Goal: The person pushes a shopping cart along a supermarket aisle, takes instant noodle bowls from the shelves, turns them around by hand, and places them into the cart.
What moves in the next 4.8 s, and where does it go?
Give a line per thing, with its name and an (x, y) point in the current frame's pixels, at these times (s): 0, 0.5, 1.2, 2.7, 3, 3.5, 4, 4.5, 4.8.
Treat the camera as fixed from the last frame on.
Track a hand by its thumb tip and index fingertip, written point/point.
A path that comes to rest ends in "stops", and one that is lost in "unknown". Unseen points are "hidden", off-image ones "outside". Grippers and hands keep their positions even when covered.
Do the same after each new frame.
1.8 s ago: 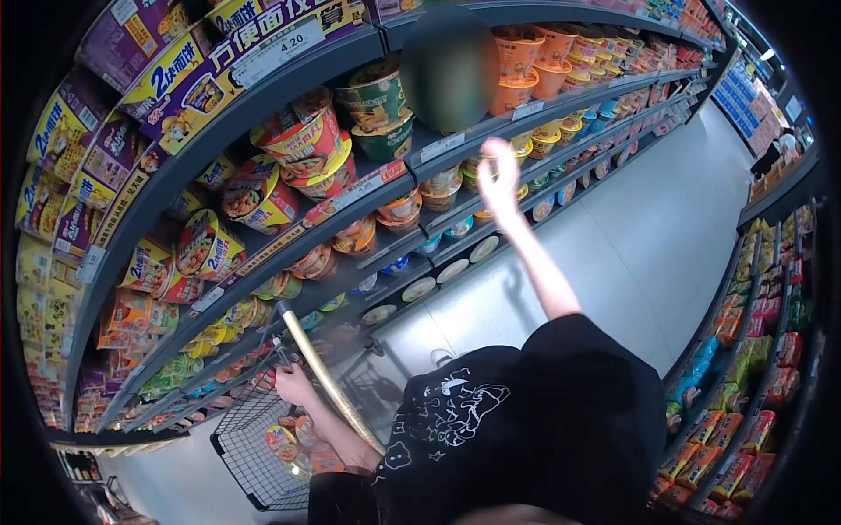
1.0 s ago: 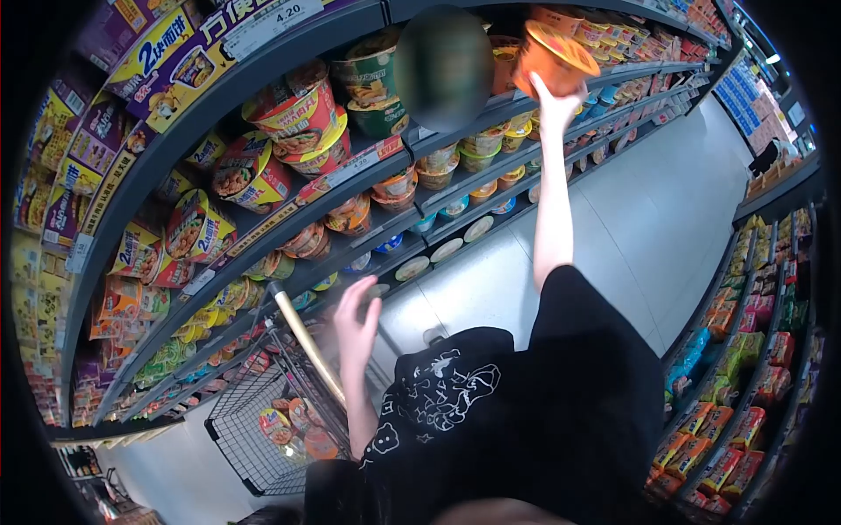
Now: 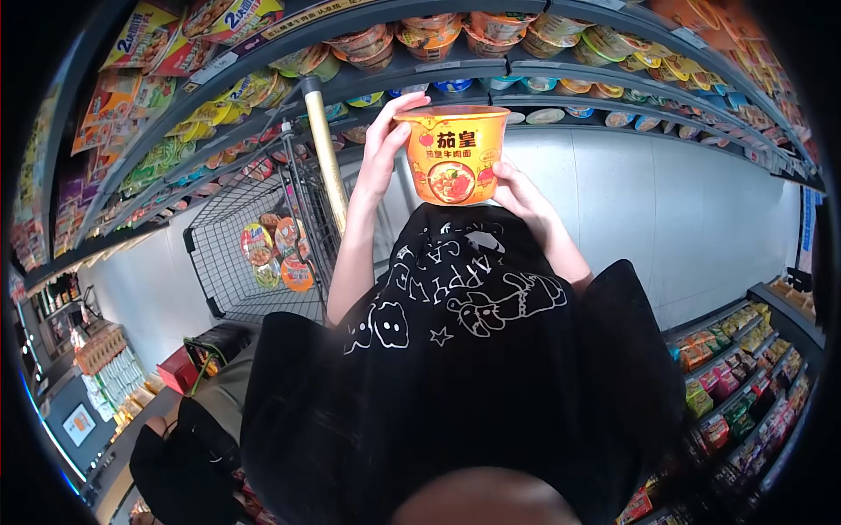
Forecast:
orange instant noodle bowl with yellow lid: (453, 155) (453, 155) (442, 149) (474, 165) (495, 158) (508, 167) (510, 168) (510, 161) (510, 154)
left hand: (408, 123)/(420, 96) (410, 120)/(419, 111) (425, 137)/(384, 89) (408, 120)/(447, 108) (471, 200)/(437, 103) (481, 202)/(459, 122) (482, 203)/(458, 128) (483, 207)/(465, 128) (484, 202)/(469, 127)
right hand: (492, 166)/(467, 140) (499, 156)/(467, 148) (493, 152)/(473, 129) (551, 165)/(529, 132) (538, 201)/(514, 156) (537, 199)/(550, 138) (537, 200)/(547, 139) (547, 239)/(537, 186) (526, 204)/(532, 136)

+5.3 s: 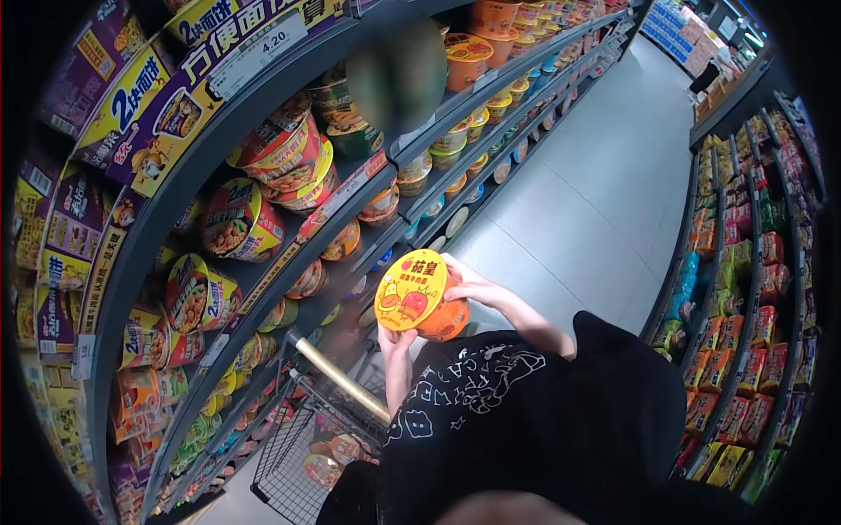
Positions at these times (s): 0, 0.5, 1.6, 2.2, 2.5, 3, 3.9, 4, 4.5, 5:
orange instant noodle bowl with yellow lid: (420, 295) (425, 297) (457, 315) (417, 473) (426, 463) (413, 471) (396, 430) stops
wire shopping cart: (319, 453) (319, 453) (319, 453) (319, 453) (319, 453) (319, 453) (319, 453) (319, 453) (403, 431) (403, 422)
left hand: (418, 328)/(394, 301) (428, 329)/(398, 302) (463, 340)/(420, 323) (428, 479)/(425, 478) (429, 465)/(429, 466) (417, 472)/(417, 474) (406, 432)/(405, 435) (409, 430)/(410, 433) (438, 374)/(417, 381) (428, 384)/(417, 381)
right hand: (443, 298)/(424, 264) (457, 293)/(429, 262) (509, 311)/(440, 275) (471, 374)/(433, 381) (470, 373)/(436, 375) (465, 374)/(434, 376) (461, 375)/(433, 377) (461, 376)/(433, 377) (460, 373)/(442, 367) (454, 371)/(439, 371)

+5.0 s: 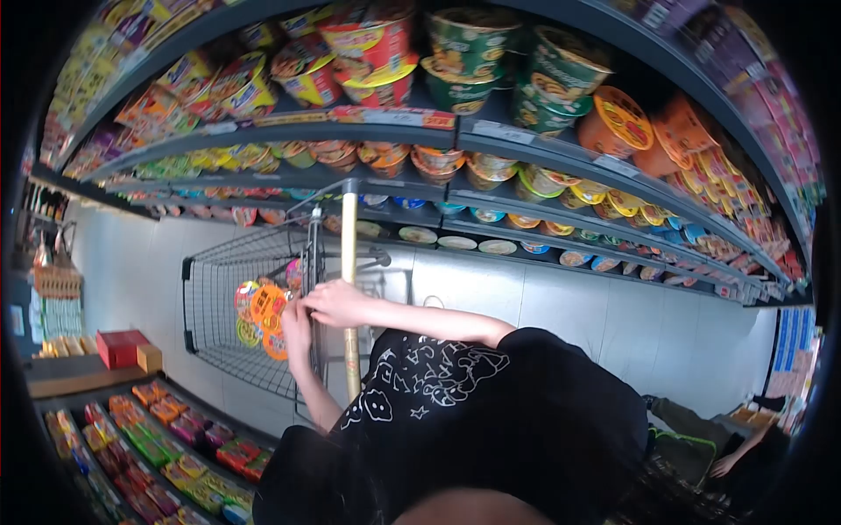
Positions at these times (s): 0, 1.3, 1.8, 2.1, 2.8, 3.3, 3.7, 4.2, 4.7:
green instant noodle bowl: (569, 66) (569, 66) (583, 104) (479, 227) (446, 274) (439, 265) stops
left hand: (298, 302)/(298, 293) (339, 250)/(324, 238) (416, 235)/(413, 212) (418, 227)/(425, 216) (408, 256)/(426, 217) (397, 249)/(412, 216) stops
right hand: (315, 315)/(308, 303) (560, 107)/(611, 99) (548, 132)/(629, 129) (493, 256)/(511, 220) (500, 294)/(457, 279) (492, 285)/(447, 272) stops

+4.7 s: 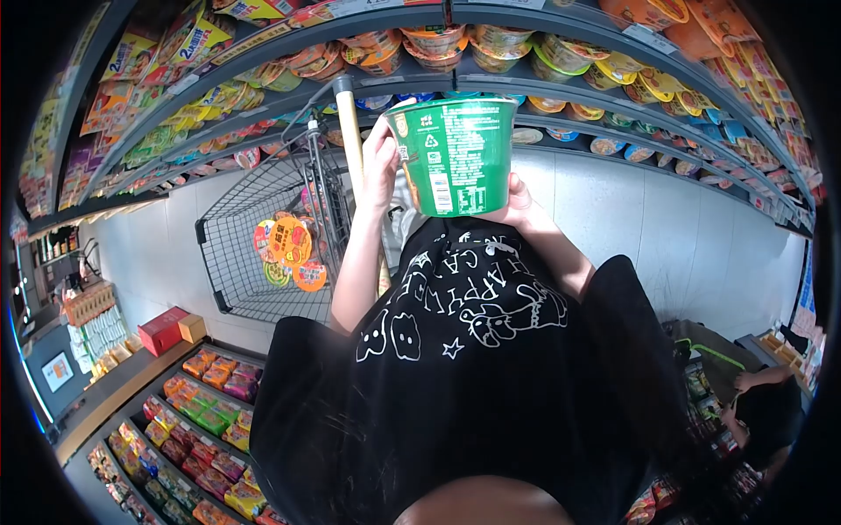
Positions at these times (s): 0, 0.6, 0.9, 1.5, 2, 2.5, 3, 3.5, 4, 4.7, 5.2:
green instant noodle bowl: (455, 156) (446, 156) (444, 154) (451, 153) (449, 154) (438, 137) (425, 189) (456, 148) (456, 152) (456, 145) (445, 141)
left hand: (396, 140)/(405, 110) (386, 140)/(400, 111) (387, 140)/(397, 114) (395, 136)/(404, 116) (395, 139)/(403, 118) (394, 145)/(385, 103) (396, 135)/(403, 150) (387, 173)/(399, 126) (403, 181)/(401, 126) (405, 161)/(403, 116) (415, 208)/(406, 129)

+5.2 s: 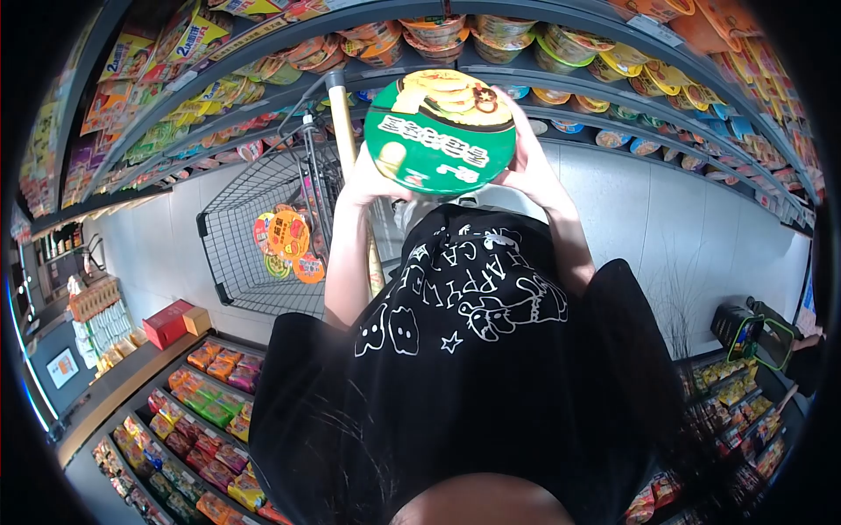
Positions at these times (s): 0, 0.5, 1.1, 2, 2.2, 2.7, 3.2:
green instant noodle bowl: (442, 133) (460, 134) (381, 208) (300, 279) (296, 285) (277, 274) (292, 269)
wire shopping cart: (269, 230) (269, 230) (269, 230) (269, 230) (269, 230) (228, 280) (224, 268)
left hand: (412, 201)/(403, 121) (442, 165)/(423, 119) (354, 236)/(339, 189) (288, 285)/(301, 287) (284, 296)/(299, 294) (273, 284)/(283, 276) (305, 270)/(311, 265)
right hand: (491, 180)/(504, 96) (475, 188)/(506, 100) (396, 224)/(396, 142) (364, 259)/(323, 247) (369, 257)/(332, 244) (369, 250)/(335, 241) (374, 249)/(341, 240)

